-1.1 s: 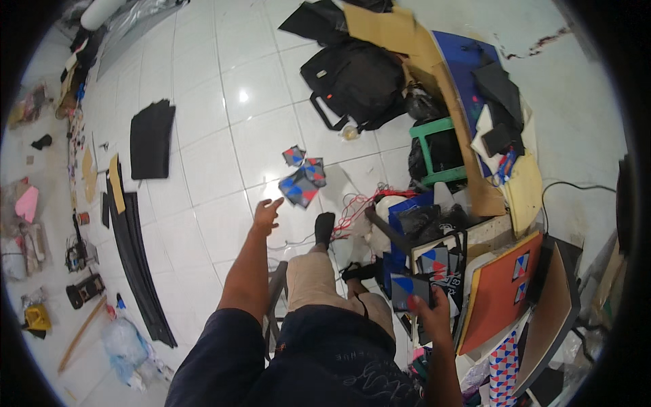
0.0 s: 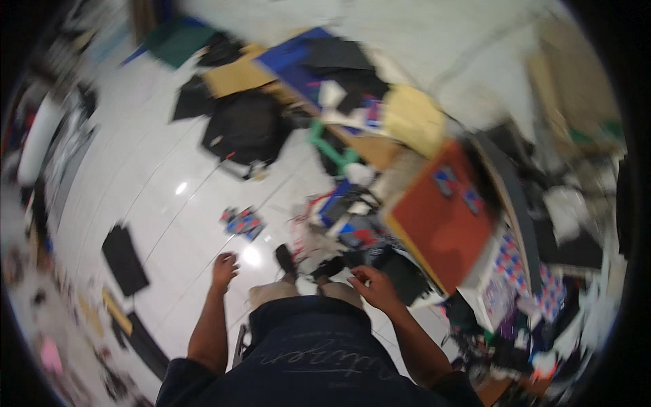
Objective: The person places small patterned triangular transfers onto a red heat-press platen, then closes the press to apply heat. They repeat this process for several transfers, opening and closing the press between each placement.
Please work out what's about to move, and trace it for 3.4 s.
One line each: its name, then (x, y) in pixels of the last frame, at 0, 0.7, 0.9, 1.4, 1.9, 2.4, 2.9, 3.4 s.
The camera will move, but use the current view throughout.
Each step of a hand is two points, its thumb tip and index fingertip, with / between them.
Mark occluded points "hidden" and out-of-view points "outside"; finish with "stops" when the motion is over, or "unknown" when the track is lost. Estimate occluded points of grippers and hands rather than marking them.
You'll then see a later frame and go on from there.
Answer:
grey patch with red and blue pattern: (445, 181) (445, 181) (445, 181) (447, 180) (435, 186) (252, 242) hidden hidden
grey patch with red and blue pattern: (472, 199) (459, 196) (460, 199) (459, 199) (464, 208) (296, 239) hidden hidden
left hand: (236, 256)/(234, 254) (398, 198)/(389, 190) (429, 189)/(420, 181) (434, 176)/(430, 165) (427, 190)/(423, 189) (247, 248)/(249, 246) (232, 267)/(229, 267) (254, 247)/(248, 246)
right hand: (354, 279)/(356, 271) (468, 199)/(473, 203) (471, 197)/(475, 200) (471, 199)/(474, 199) (469, 216)/(468, 213) (312, 250)/(310, 244) (283, 273)/(287, 266) (345, 286)/(347, 281)

